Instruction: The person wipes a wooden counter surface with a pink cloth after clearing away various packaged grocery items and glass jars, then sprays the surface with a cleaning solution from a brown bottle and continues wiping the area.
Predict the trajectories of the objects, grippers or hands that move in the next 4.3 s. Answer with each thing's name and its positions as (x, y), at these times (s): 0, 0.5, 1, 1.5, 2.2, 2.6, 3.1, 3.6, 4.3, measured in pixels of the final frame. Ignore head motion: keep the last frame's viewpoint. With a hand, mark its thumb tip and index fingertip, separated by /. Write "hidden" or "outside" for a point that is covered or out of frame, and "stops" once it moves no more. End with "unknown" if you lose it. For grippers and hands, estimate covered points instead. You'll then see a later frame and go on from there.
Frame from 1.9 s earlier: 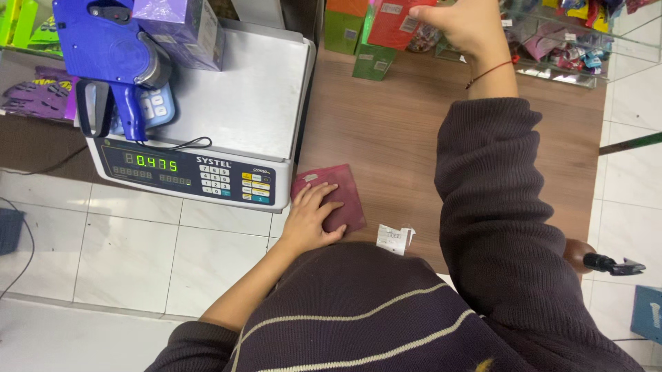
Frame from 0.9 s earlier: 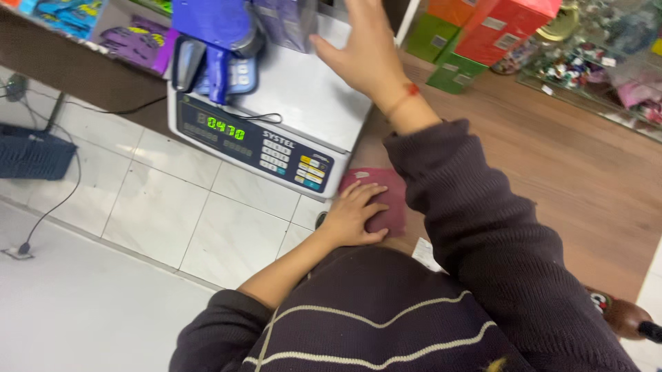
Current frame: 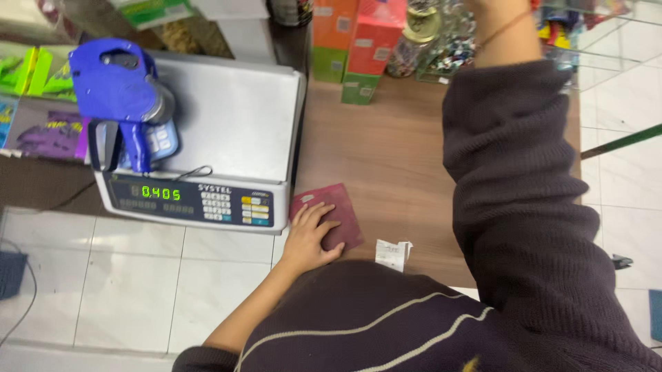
brown spray bottle: (619, 262) (619, 262) (619, 262) (619, 262) (578, 256) (610, 294) (539, 261) (539, 290) (584, 333)
left hand: (342, 246)/(339, 224) (344, 245)/(340, 224) (343, 242)/(339, 223) (343, 241)/(339, 224) (349, 244)/(346, 219) (348, 237)/(338, 219) (350, 239)/(339, 222) (358, 243)/(339, 211) (343, 231)/(333, 210)

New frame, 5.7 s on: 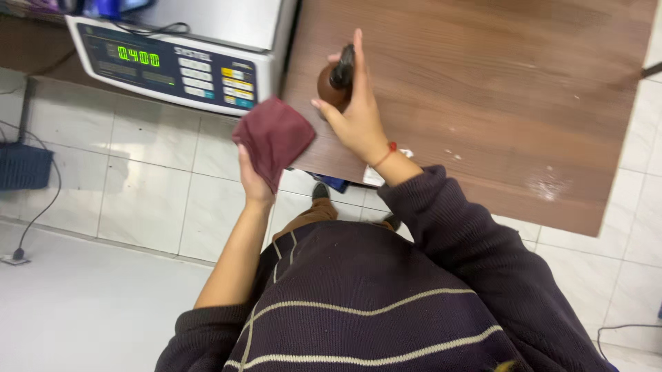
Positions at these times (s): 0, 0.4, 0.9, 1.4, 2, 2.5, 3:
pink cloth: (273, 137) (302, 151) (473, 175) (584, 189) (474, 116) (453, 164) (556, 188)
brown spray bottle: (336, 83) (318, 60) stops
left hand: (245, 145)/(254, 122) (288, 156)/(297, 151) (426, 185)/(459, 182) (361, 141)/(358, 125) (352, 138)/(346, 118) (351, 138)/(346, 121) (336, 136)/(336, 113)
right hand: (315, 101)/(363, 36) (302, 86)/(365, 27) (475, 189)/(479, 167) (551, 185)/(573, 159) (431, 123)/(452, 89) (422, 173)/(422, 142) (526, 183)/(557, 161)

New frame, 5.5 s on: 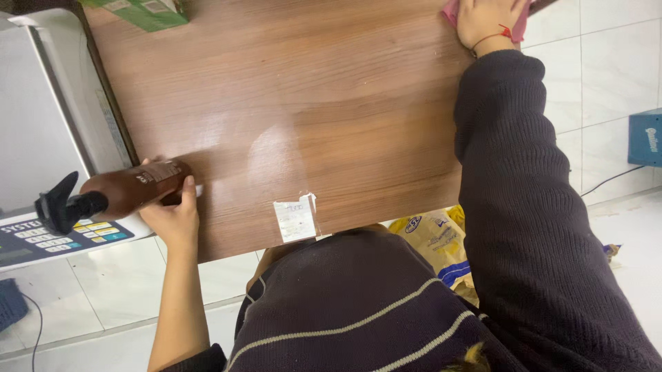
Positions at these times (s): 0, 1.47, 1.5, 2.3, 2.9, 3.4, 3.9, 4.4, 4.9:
pink cloth: hidden (393, 83) (408, 82) (327, 152) (327, 154) (316, 126) (316, 108) (337, 168) (322, 142)
brown spray bottle: (129, 190) (129, 178) (127, 176) (136, 164) stops
left hand: (188, 178)/(148, 163) (189, 179)/(159, 175) (188, 177)/(156, 174) (196, 164)/(161, 167) (195, 165)/(153, 164) (193, 167)/(156, 169) stops

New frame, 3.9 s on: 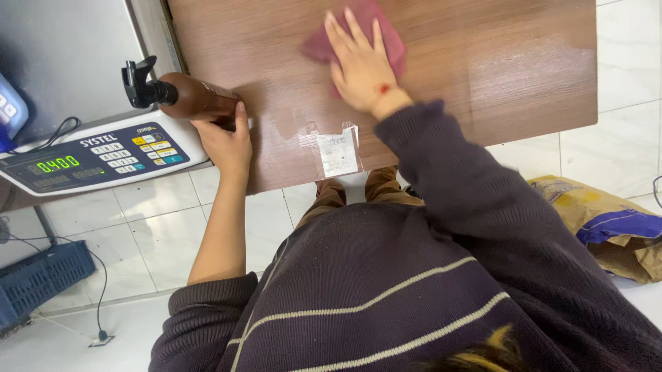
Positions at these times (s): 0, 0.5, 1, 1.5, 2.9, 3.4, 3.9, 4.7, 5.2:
pink cloth: (357, 39) (377, 105) (362, 77) (362, 75) (363, 79) hidden hidden (562, 84) outside
brown spray bottle: (192, 99) (193, 99) (190, 97) (189, 95) (188, 98) (182, 102) (184, 103) (184, 105) (189, 116)
left hand: (240, 105)/(207, 107) (241, 108)/(209, 104) (240, 104)/(207, 106) (239, 104)/(204, 104) (239, 104)/(207, 107) (236, 103)/(207, 105) (237, 105)/(204, 104) (237, 106)/(214, 103) (240, 111)/(217, 99)
right hand: (335, 63)/(327, 18) (354, 131)/(347, 92) (335, 105)/(327, 67) (335, 107)/(325, 68) (333, 98)/(327, 65) unknown

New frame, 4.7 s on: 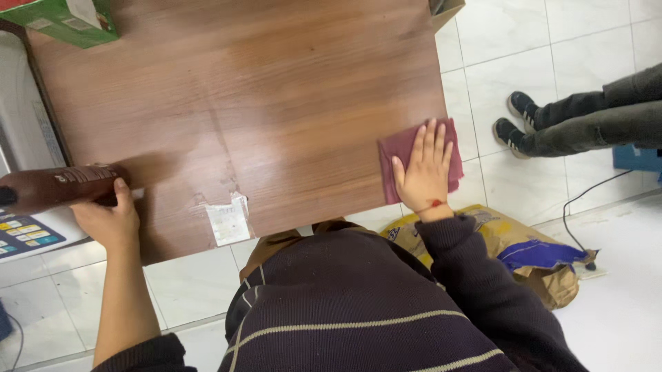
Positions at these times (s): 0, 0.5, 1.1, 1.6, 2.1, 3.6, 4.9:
pink cloth: (419, 160) (392, 17) outside (199, 32) (182, 72) (94, 141) (187, 96)
brown spray bottle: (54, 187) (58, 199) (75, 200) (94, 193) (94, 180) outside outside
left hand: (120, 182)/(95, 180) (122, 187)/(96, 177) (130, 189)/(98, 175) (132, 189)/(116, 189) (128, 189)/(85, 182) outside (42, 266)/outside
right hand: (394, 157)/(423, 125) (363, 7)/outside outside (161, 22)/outside (160, 88)/(142, 49) (81, 167)/(53, 137) (164, 104)/(149, 65)

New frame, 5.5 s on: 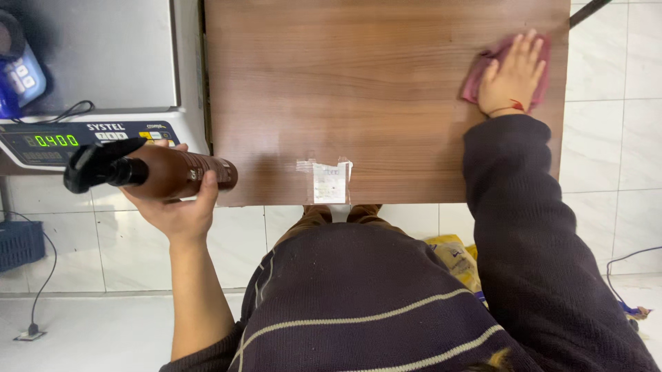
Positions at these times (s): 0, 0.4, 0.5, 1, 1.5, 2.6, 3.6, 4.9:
pink cloth: (507, 74) (495, 124) (459, 130) (258, 160) (299, 179) (469, 171) (326, 2) (522, 31)
brown spray bottle: (169, 173) (151, 172) (151, 170) (147, 172) (182, 148) (258, 122) (271, 130) (267, 124)
left hand: (208, 172)/(131, 157) (191, 171)/(122, 155) (194, 167)/(120, 151) (193, 174)/(124, 151) (225, 154)/(149, 132) (301, 125)/(282, 113) (305, 122)/(285, 106) (304, 124)/(283, 107)
right hand: (493, 63)/(521, 34) (480, 108)/(520, 98) (442, 114)/(478, 100) (233, 183)/(231, 140) (279, 210)/(268, 173) (439, 180)/(453, 144) (301, 15)/outside (498, 23)/outside

